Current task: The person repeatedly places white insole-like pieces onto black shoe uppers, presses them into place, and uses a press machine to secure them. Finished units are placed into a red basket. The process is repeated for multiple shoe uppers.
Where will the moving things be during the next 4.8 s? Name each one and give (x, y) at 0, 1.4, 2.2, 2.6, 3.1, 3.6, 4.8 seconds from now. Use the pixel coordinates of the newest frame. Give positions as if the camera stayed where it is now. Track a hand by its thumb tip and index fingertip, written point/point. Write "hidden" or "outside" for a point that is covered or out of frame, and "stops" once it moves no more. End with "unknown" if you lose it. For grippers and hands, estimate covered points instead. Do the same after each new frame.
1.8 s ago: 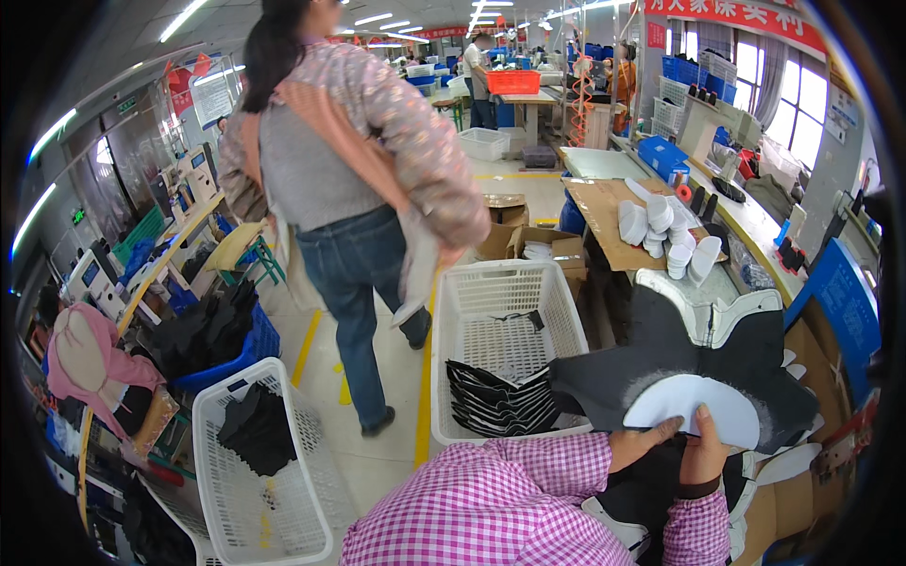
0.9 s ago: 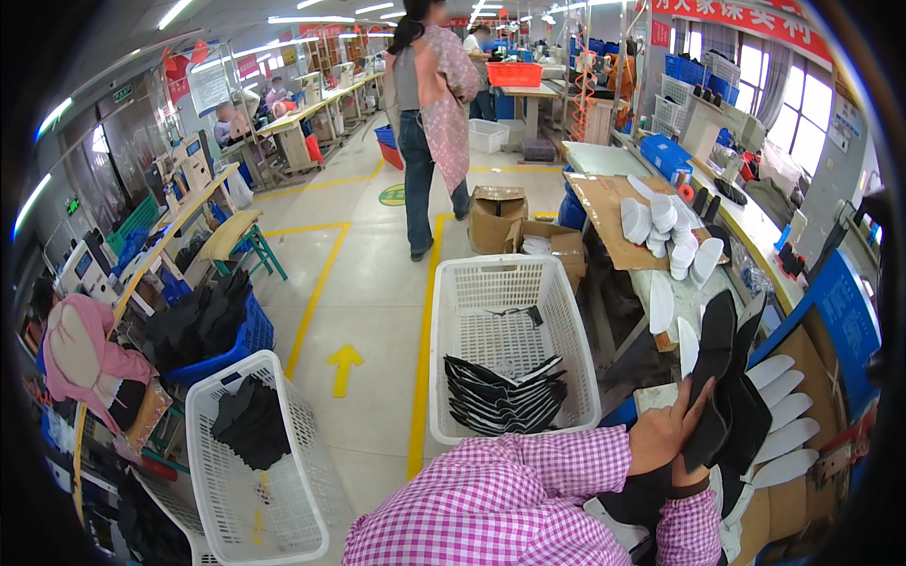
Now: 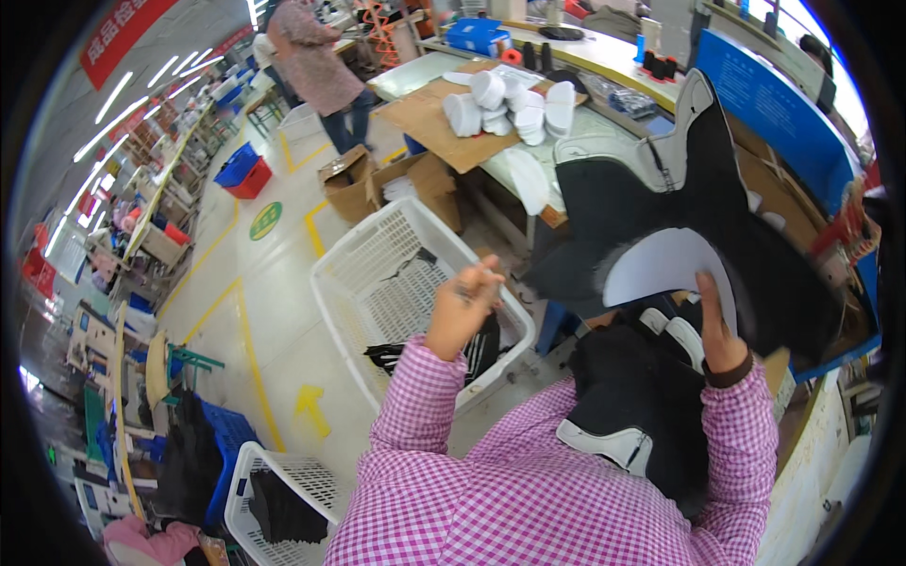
black shoe upper with white insert attached: (677, 231) (438, 334) hidden hidden hidden hidden hidden
black shoe upper with white collar: (637, 400) (637, 400) (652, 416) (658, 419) (700, 401) (534, 239) (722, 262)
left hand: (500, 280)/(501, 266) (408, 347)/(415, 340) (583, 316)/(612, 290) (637, 335)/(660, 322) (657, 394)/(718, 322) (505, 230)/(520, 210) (619, 228)/(626, 222)
right hand: (695, 275)/(698, 247) (709, 356)/(695, 314) (701, 429)/(719, 396) (693, 424)/(711, 393) (737, 432)/(744, 418) (725, 406)/(748, 323) (788, 321)/(782, 321)

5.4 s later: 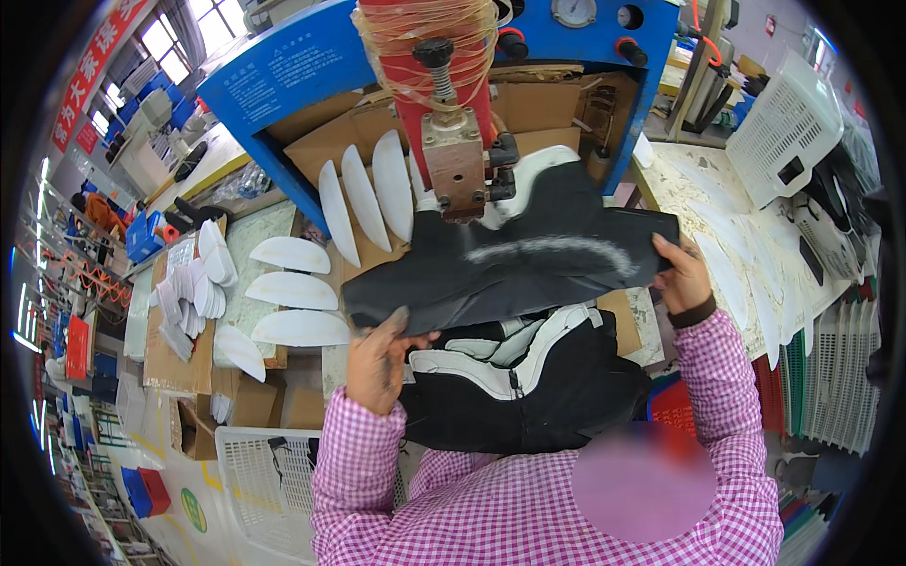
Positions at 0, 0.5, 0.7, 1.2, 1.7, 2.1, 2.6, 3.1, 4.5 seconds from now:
black shoe upper with white collar: (507, 263) (453, 239) (528, 231) (507, 257) (405, 242) (384, 238) (478, 328) (473, 363) (543, 423)
white half-moon insert piece: hidden hidden hidden hidden (727, 283) (727, 283) (727, 283) (729, 273) (466, 400)
left hand: (396, 314)/(403, 308) (350, 279)/(342, 272) (417, 277)/(409, 274) (406, 317)/(386, 295) (297, 311)/(288, 330) (274, 303)/(265, 309) (328, 367)/(329, 360) (345, 404)/(354, 389) (456, 426)/(408, 316)
right hand: (655, 236)/(647, 226) (596, 205)/(590, 198) (652, 208)/(646, 198) (641, 227)/(635, 212) (556, 202)/(548, 191) (535, 202)/(527, 191) (643, 355)/(642, 323) (727, 308)/(738, 291) (581, 304)/(586, 297)

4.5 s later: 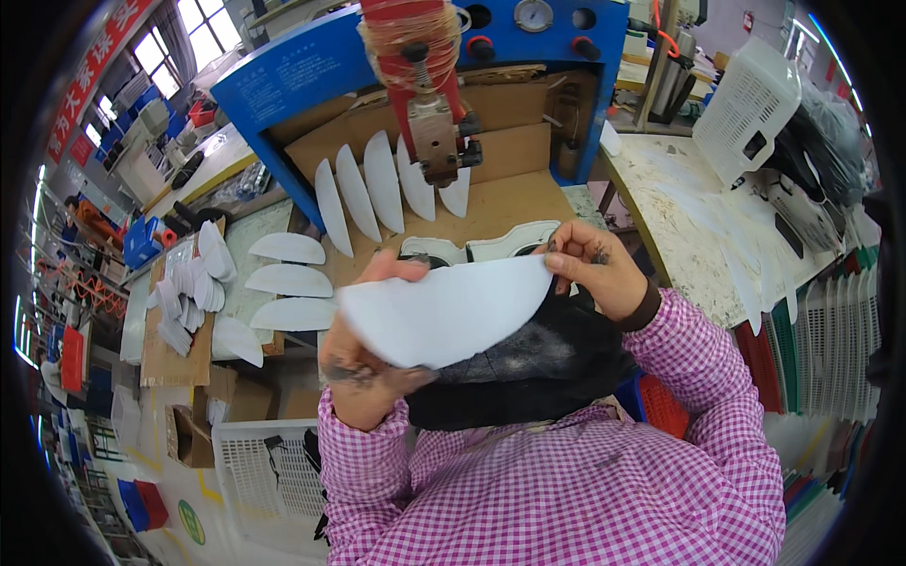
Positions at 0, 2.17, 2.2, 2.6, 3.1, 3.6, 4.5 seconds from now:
black shoe upper with white collar: (517, 340) (442, 315) (441, 315) (439, 316) (438, 307) (436, 288) (464, 302)
white half-moon insert piece: (446, 311) (464, 347) (464, 347) (456, 351) (449, 355) (456, 350) (462, 336)
left hand: (439, 344)/(397, 249) (444, 354)/(431, 352) (445, 355)/(431, 353) (446, 357)/(431, 341) (467, 359)/(459, 314) (467, 331)/(457, 303) (430, 334)/(432, 322)
right hand: (548, 256)/(553, 252) (544, 353)/(545, 345) (544, 353)/(544, 346) (536, 360)/(537, 351) (521, 358)/(465, 337) (501, 362)/(485, 351) (588, 336)/(577, 273)

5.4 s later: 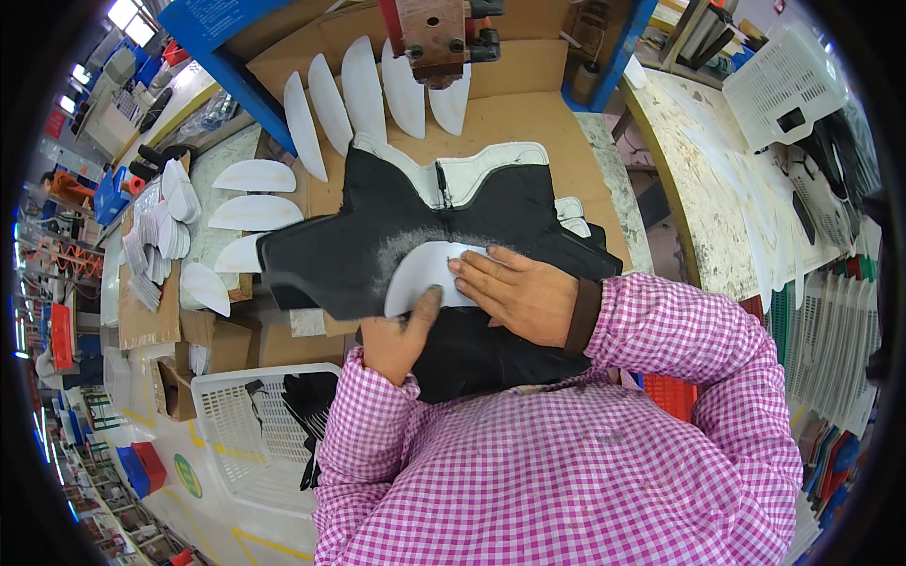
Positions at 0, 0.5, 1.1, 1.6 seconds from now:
black shoe upper with white collar: (442, 238) (471, 254) (234, 301) (233, 281)
white half-moon insert piece: (442, 275) (364, 294) (267, 319) (270, 295)
left hand: (418, 283)/(415, 273) (452, 297)/(450, 246) (225, 387)/(218, 373) (252, 358)/(245, 342)
right hand: (495, 320)/(465, 279) (486, 320)/(458, 284) (321, 346)/(305, 303) (294, 261)/(288, 229)

